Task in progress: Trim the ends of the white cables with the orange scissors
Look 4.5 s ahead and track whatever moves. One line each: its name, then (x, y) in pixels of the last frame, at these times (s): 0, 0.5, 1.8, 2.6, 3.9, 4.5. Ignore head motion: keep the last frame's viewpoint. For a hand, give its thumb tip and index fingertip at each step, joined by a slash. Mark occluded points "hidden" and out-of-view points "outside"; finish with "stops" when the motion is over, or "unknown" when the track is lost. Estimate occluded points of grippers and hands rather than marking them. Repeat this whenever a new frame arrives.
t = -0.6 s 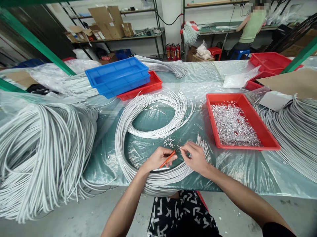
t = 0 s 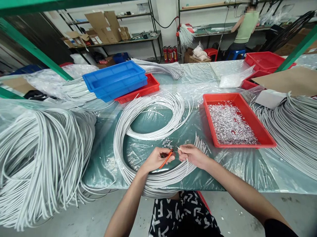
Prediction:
orange scissors: (167, 157) (164, 154) (166, 155) (160, 144) stops
white cable: (188, 163) (176, 154) (176, 153) (181, 152) hidden hidden
white cable: hidden hidden hidden hidden (204, 159) (186, 166)
left hand: (176, 159)/(171, 162) (175, 156)/(173, 156) (175, 155)/(173, 154) (165, 143)/(166, 144) (164, 144)/(163, 145) (166, 145)/(164, 146)
right hand: (180, 147)/(182, 155) (174, 153)/(175, 160) (175, 153)/(179, 159) (176, 149)/(176, 154) (206, 160)/(205, 154) (178, 154)/(180, 155)

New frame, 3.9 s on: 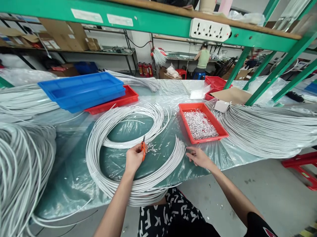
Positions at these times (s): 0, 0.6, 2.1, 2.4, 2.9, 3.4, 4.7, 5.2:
orange scissors: (144, 148) (145, 149) (151, 158) (151, 158) (153, 157) (152, 158) (148, 157) (148, 156)
white cable: (184, 154) (171, 158) (170, 158) (170, 158) (169, 156) (171, 156) (158, 154) (158, 151)
left hand: (149, 146)/(147, 149) (150, 147)/(149, 150) (157, 154)/(154, 162) (158, 155)/(153, 162) (160, 155)/(155, 163) (160, 156)/(155, 162) (158, 156)/(157, 157) (157, 154)/(157, 154)
right hand: (186, 153)/(185, 150) (164, 149)/(164, 151) (160, 144)/(159, 151) (160, 144)/(159, 150) (161, 146)/(163, 151) (160, 144)/(164, 151) (158, 151)/(159, 158) (157, 152)/(160, 155)

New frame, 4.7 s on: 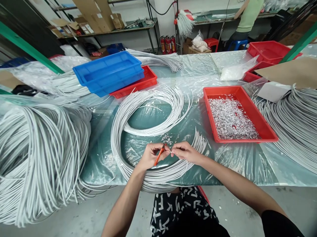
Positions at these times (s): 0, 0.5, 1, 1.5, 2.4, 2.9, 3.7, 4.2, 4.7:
orange scissors: (160, 153) (161, 153) (159, 153) (159, 150) (159, 141) stops
white cable: (172, 152) (172, 148) (172, 151) (172, 148) (187, 163) (194, 158) (211, 188) (194, 202) hidden
left hand: (171, 155)/(171, 155) (171, 152)/(171, 150) (172, 153)/(169, 153) (171, 149)/(168, 151) (162, 139)/(162, 140) unknown
right hand: (171, 150)/(172, 157) (170, 150)/(174, 154) (171, 152)/(174, 155) (170, 149)/(174, 153) (173, 145)/(173, 150) (195, 149)/(190, 145) (220, 182)/(221, 174) (203, 192)/(196, 197) (193, 202)/(192, 212)

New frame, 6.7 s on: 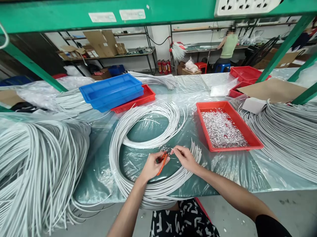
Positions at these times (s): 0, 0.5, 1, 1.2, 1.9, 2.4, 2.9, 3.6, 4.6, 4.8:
white cable: (180, 153) (181, 155) (180, 155) (180, 155) (185, 168) (185, 167) (185, 168) (185, 168) (182, 156) (185, 167)
right hand: (173, 148)/(171, 155) (173, 150)/(172, 158) (173, 150)/(171, 158) (173, 151)/(170, 158) (173, 149)/(172, 157) (173, 152)/(176, 156) (173, 150)/(173, 158) (173, 150)/(173, 158) (175, 152)/(174, 157) (174, 150)/(176, 159)

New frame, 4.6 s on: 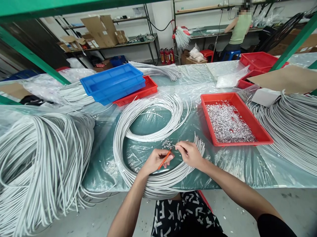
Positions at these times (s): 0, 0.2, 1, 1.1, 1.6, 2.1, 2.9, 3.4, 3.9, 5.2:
orange scissors: (166, 158) (167, 157) (162, 156) (162, 156) (159, 157) (158, 152) (158, 146) (158, 146) (158, 146) (160, 147)
white cable: (184, 150) (188, 162) (172, 153) (172, 153) (170, 157) (174, 153) (182, 150) (183, 150) (201, 180) hidden
left hand: (174, 156)/(172, 160) (174, 156)/(172, 159) (171, 155)/(170, 154) (171, 156)/(170, 155) (170, 157)/(168, 157) (167, 149)/(165, 153) (163, 143)/(163, 146) stops
right hand: (177, 146)/(177, 152) (176, 144)/(179, 153) (172, 151)/(172, 158) (171, 152)/(172, 159) (170, 156)/(172, 160) (171, 153)/(173, 158) (173, 148)/(170, 148) (175, 146)/(171, 146) (206, 158)/(202, 155) (210, 186)/(210, 190)

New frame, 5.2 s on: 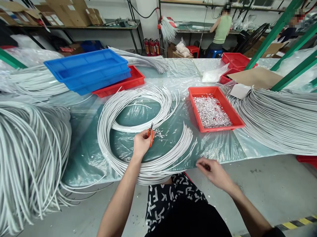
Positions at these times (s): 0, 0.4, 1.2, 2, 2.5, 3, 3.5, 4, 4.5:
orange scissors: (151, 136) (151, 134) (153, 136) (156, 140) (157, 143) stops
white cable: (192, 150) (193, 153) (177, 143) (176, 144) (175, 143) (177, 145) (177, 145) (173, 132) (172, 133)
left hand: (155, 133)/(154, 135) (154, 133)/(153, 136) (157, 133)/(155, 138) (163, 138)/(157, 142) (164, 140)/(161, 144) stops
right hand: (197, 163)/(197, 167) (199, 146)/(199, 148) (169, 126)/(166, 130) (166, 130)/(167, 135) (166, 129)/(165, 135) (166, 129)/(164, 136) (167, 129)/(166, 137) (166, 132)/(164, 137) (167, 132)/(165, 136)

